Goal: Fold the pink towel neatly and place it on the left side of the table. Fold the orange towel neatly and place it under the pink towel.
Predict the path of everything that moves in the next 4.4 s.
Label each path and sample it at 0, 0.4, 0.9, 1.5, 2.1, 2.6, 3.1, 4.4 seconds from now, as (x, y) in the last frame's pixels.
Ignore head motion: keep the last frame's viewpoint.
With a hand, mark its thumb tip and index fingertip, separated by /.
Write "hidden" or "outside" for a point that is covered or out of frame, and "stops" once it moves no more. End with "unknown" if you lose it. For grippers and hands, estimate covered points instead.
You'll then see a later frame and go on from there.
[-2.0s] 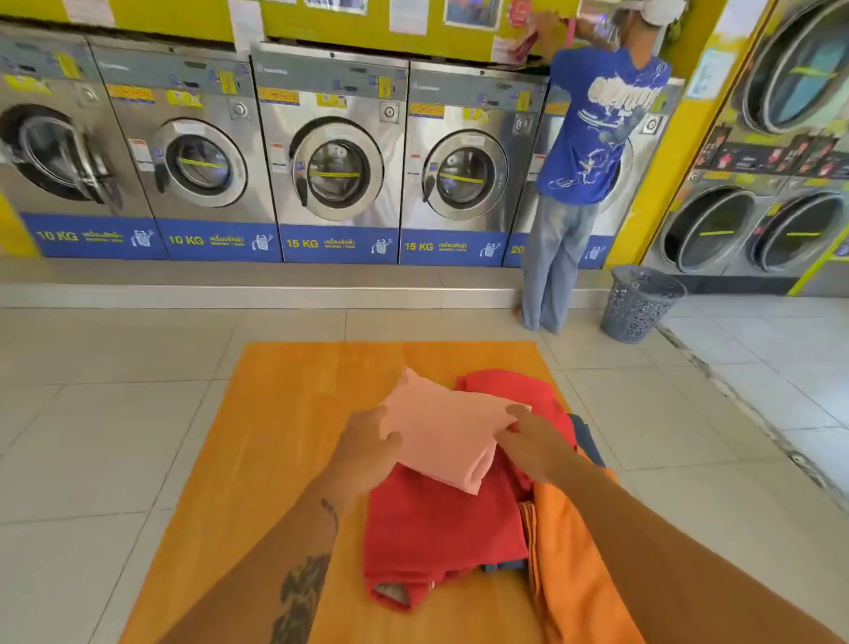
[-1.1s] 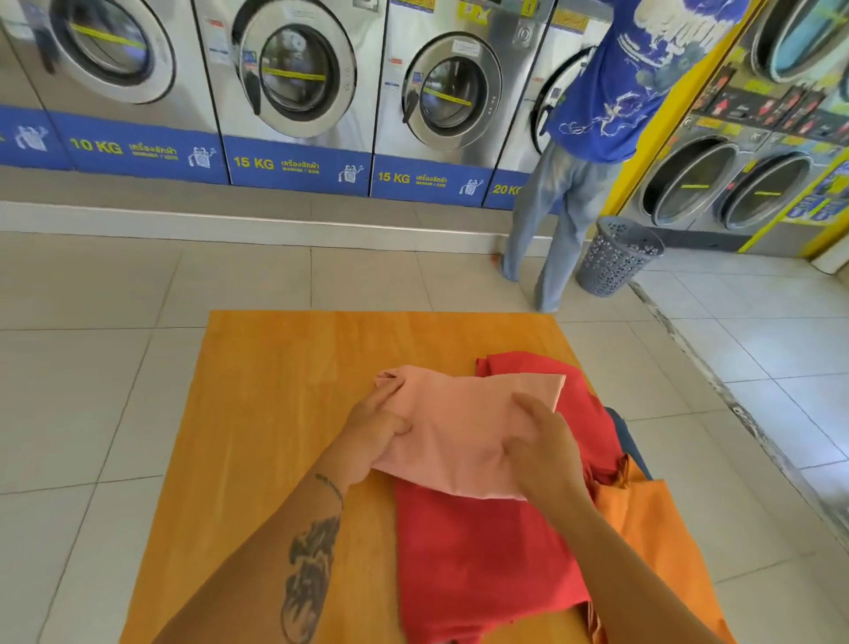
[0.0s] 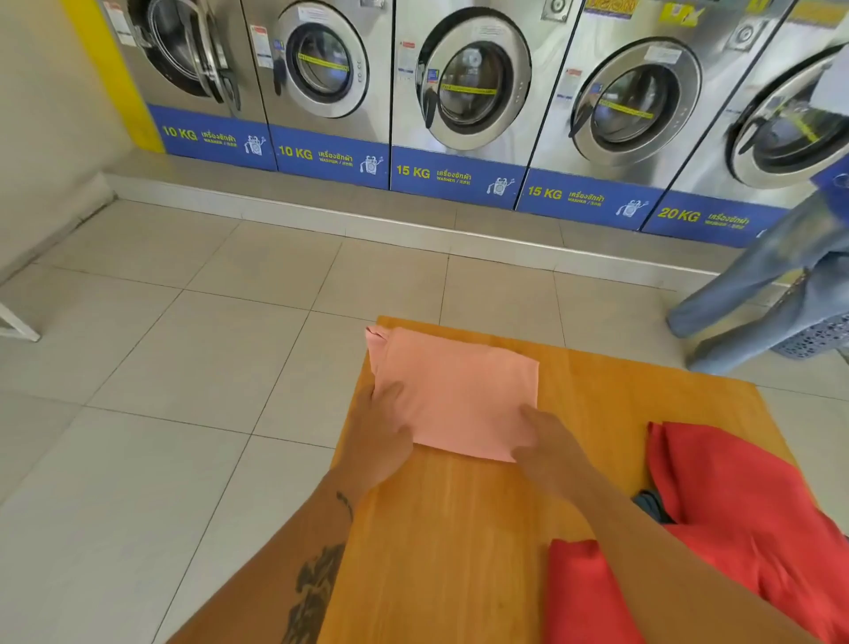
orange folded towel: outside outside outside outside outside outside outside (427, 532)
left hand: (405, 425)/(402, 382) (472, 462)/(475, 418) outside outside outside outside outside (374, 519)/(363, 460)
right hand: (519, 447)/(526, 403) (643, 543)/(626, 488) outside outside outside outside outside (439, 578)/(454, 504)

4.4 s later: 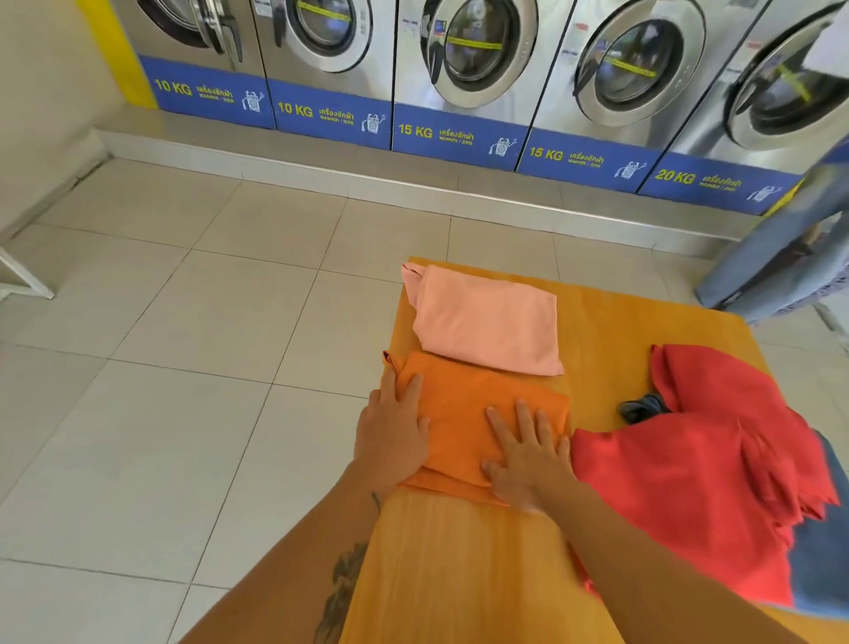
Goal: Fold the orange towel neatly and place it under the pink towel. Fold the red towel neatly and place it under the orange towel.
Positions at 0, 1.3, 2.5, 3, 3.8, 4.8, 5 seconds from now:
larger red cloth with white trim: (696, 498) (670, 507) (686, 546) (503, 589) (470, 585) (416, 572) (416, 572)
smaller bright red towel: (723, 392) (723, 392) (723, 392) (723, 392) (723, 392) (723, 392) (723, 413)
left hand: (429, 412)/(415, 368) (620, 466)/(631, 408) (626, 512)/(648, 468) (435, 530)/(463, 495) (438, 606)/(420, 535) (775, 499)/(781, 437) (751, 484)/(777, 427)
right hand: (483, 458)/(492, 405) (733, 480)/(727, 419) (805, 518)/(784, 505) (622, 584)/(602, 562) outside/(543, 570) (848, 481)/(835, 456) (837, 460)/(831, 444)

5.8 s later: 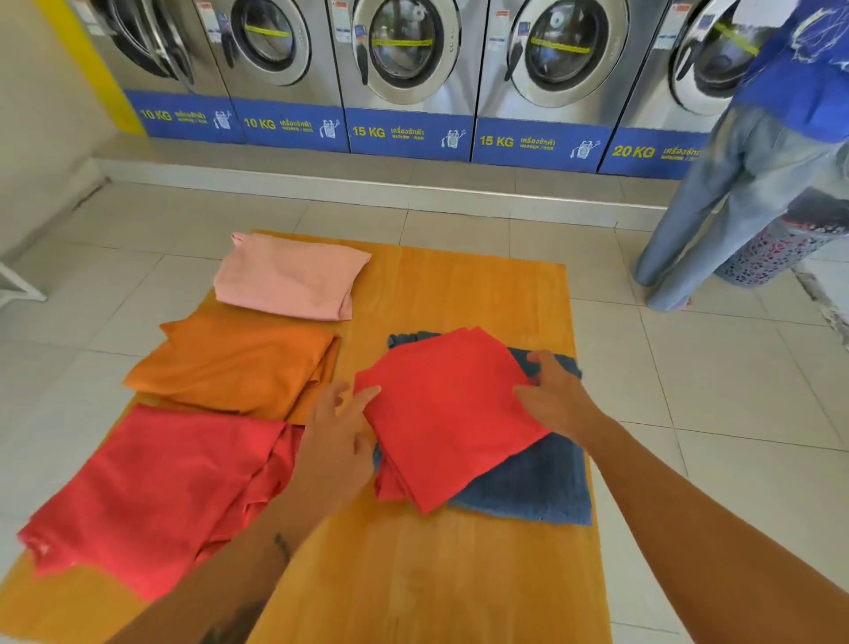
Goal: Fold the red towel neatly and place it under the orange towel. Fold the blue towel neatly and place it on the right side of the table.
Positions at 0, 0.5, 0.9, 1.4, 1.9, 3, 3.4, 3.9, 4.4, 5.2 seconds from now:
smaller bright red towel: (451, 412) (455, 417) (440, 439) (243, 470) (199, 505) (165, 496) stops
blue folded denim cloth: (524, 478) (524, 478) (524, 478) (524, 478) (524, 478) (524, 478) (488, 426) (483, 329) stops
left hand: (355, 442)/(377, 391) (399, 430)/(393, 380) (369, 449)/(392, 411) (97, 479)/(132, 440) (25, 530)/(77, 490) (408, 426)/(418, 394) (434, 448)/(406, 387) (438, 335)/(426, 298) (421, 335)/(416, 305) (190, 423)/(207, 400)
right hand: (519, 390)/(530, 355) (488, 392)/(508, 340) (493, 432)/(468, 399) (258, 482)/(244, 443) (190, 560)/(184, 511) (569, 468)/(576, 418) (527, 455)/(544, 406) (519, 346)/(533, 313) (523, 356)/(536, 323) (377, 420)/(376, 379)

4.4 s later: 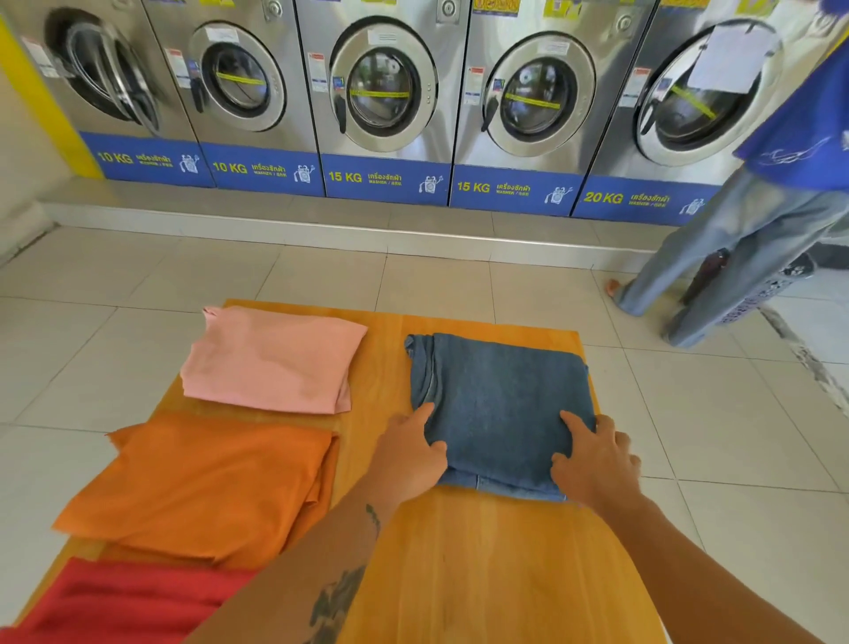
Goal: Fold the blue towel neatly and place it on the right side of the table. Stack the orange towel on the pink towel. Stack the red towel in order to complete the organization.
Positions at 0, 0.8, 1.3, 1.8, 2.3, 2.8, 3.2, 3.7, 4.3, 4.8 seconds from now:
orange folded towel: (210, 489) (210, 489) (210, 489) (203, 487) (195, 490) (221, 340) (259, 353) (184, 393) stops
smaller bright red towel: (126, 621) (126, 621) (126, 621) (126, 621) (126, 621) (126, 621) (126, 621) (126, 621) outside outside
left hand: (440, 436)/(429, 395) (146, 630)/(173, 585) (44, 503)/(68, 470) (131, 464)/(147, 422) (161, 473)/(184, 428) (174, 339)/(169, 293) (219, 366)/(217, 334) (83, 476)/(109, 439) outside outside
right hand: (558, 455)/(567, 411) (408, 587)/(400, 520) (268, 536)/(308, 486) (257, 492)/(304, 448) (246, 486)/(245, 444) (305, 342)/(290, 304) (329, 377)/(335, 347) (306, 479)/(319, 432) outside/(194, 630) outside

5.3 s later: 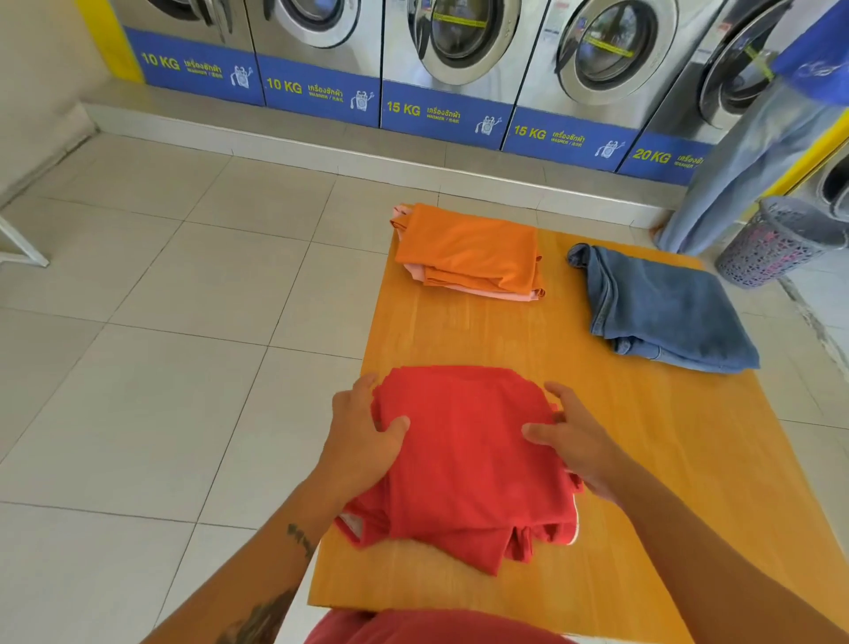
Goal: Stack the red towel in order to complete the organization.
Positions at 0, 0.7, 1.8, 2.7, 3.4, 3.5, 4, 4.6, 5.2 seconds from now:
larger red cloth with white trim: (464, 544) (464, 544) hidden (458, 470) (483, 407) (476, 406) (470, 406) (498, 283) (480, 229)
smaller bright red towel: (471, 451) (466, 447) (464, 258) (470, 240) stops
left hand: (409, 410)/(378, 366) (427, 431)/(433, 392) (433, 230)/(436, 213) (397, 400)/(403, 370) (424, 383)/(419, 338) (427, 394)/(422, 349) (430, 393)/(440, 358) (447, 268)/(458, 230) (432, 218)/(438, 198)
right hand: (519, 427)/(537, 380) (516, 449)/(510, 401) (511, 251)/(512, 229) (524, 400)/(539, 377) (544, 395)/(576, 354) (532, 399)/(565, 362) (514, 401)/(533, 354) (554, 287)/(552, 248) (517, 241)/(520, 218)

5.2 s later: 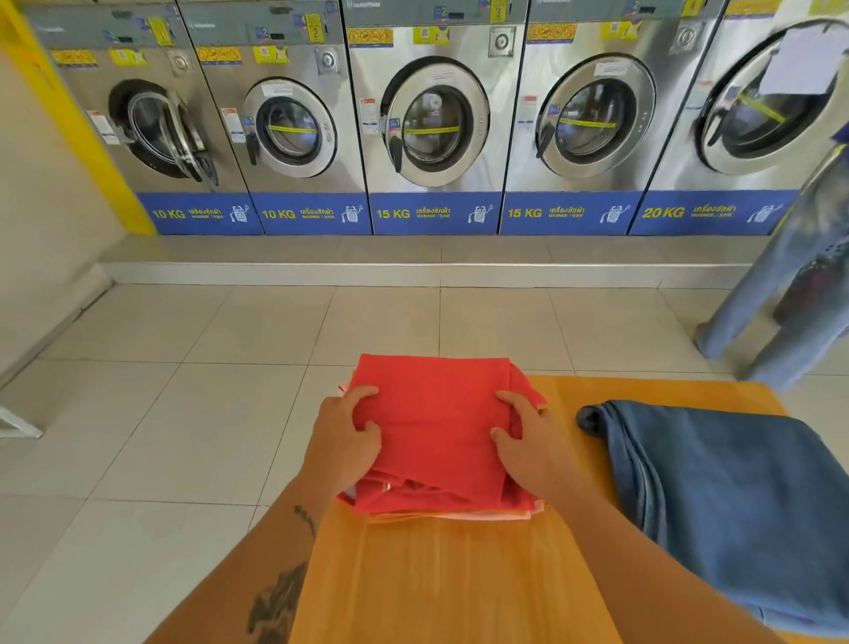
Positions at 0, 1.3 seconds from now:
left hand: (371, 421)/(378, 386) (384, 434)/(381, 393)
right hand: (495, 429)/(497, 391) (432, 437)/(441, 390)

